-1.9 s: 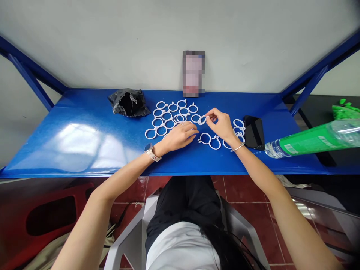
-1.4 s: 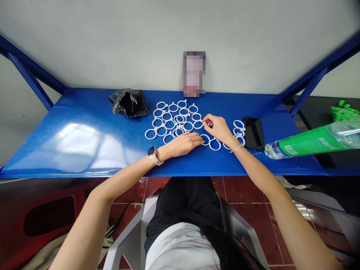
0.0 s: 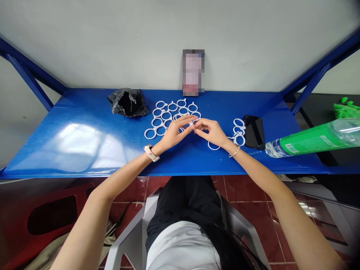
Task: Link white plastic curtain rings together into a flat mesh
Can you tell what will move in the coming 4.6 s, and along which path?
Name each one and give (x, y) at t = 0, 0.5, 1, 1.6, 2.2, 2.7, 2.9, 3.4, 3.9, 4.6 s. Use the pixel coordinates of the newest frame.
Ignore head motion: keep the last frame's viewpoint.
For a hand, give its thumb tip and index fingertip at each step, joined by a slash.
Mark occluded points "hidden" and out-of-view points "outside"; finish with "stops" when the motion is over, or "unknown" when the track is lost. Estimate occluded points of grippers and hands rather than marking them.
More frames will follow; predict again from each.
left hand: (196, 126)/(199, 119) (195, 127)/(201, 120) (195, 129)/(198, 121) (196, 130)/(193, 127) (196, 130)/(195, 130) (195, 129)/(197, 127) (196, 129)/(196, 127) (199, 132)/(197, 119) (198, 132)/(198, 117) (196, 129)/(194, 114)
right hand: (193, 130)/(194, 130) (195, 128)/(195, 126) (193, 129)/(193, 127) (195, 129)/(195, 127) (195, 129)/(192, 127) (195, 128)/(194, 127) (195, 129)/(195, 129) (199, 126)/(198, 127) (201, 125)/(200, 127) (199, 123)/(198, 122)

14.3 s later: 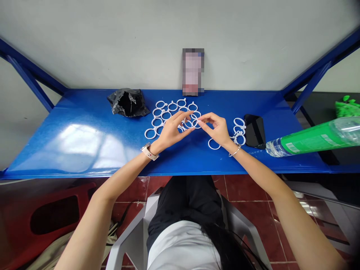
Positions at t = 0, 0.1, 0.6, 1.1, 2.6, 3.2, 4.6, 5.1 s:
white plastic curtain ring: (214, 143) (214, 143) (214, 143) (214, 143) (214, 143) (214, 143) (210, 141) (199, 127)
left hand: (196, 128)/(196, 112) (196, 128)/(196, 112) (194, 127)/(194, 112) (199, 134)/(198, 119) (198, 128)/(194, 129) (195, 127)/(189, 132) (191, 134)/(197, 127) (198, 138)/(200, 120)
right hand: (198, 122)/(197, 121) (198, 122)/(197, 122) (198, 122)/(198, 121) (201, 119)/(198, 118) (201, 117)/(197, 117) (195, 124)/(200, 125) (210, 136)/(210, 137) (200, 122)/(203, 122)

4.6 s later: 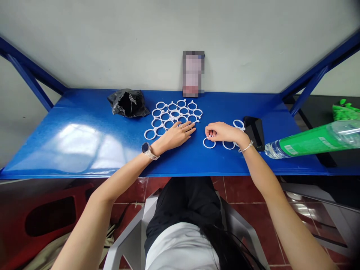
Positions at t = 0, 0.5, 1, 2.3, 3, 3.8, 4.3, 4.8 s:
white plastic curtain ring: (209, 143) (199, 128) (197, 125) (193, 123) (195, 128) (194, 129) (194, 126) (192, 123)
left hand: (191, 135)/(196, 129) (198, 140)/(200, 122) (197, 131)/(194, 129) (198, 133)/(196, 116) (199, 135)/(198, 122) (200, 136)/(198, 123) (198, 134)/(195, 120) (196, 130)/(193, 116)
right hand: (210, 137)/(209, 139) (199, 123)/(203, 124) (202, 118)/(201, 118) (198, 125)/(197, 122) (195, 132)/(193, 127) (195, 131)/(194, 130) (198, 128)/(196, 126) (200, 124)/(198, 121)

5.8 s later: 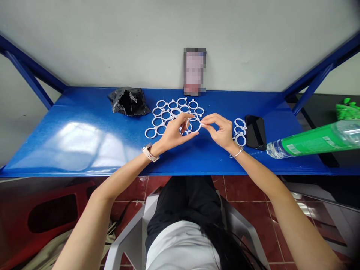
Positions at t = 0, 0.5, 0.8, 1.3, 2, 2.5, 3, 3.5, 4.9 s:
left hand: (199, 133)/(195, 119) (195, 122)/(194, 121) (191, 116)/(193, 125) (194, 120)/(192, 126) (197, 130)/(195, 124) (199, 128)/(192, 127) (196, 123)/(192, 130) (193, 118)/(189, 131) (199, 133)/(194, 119)

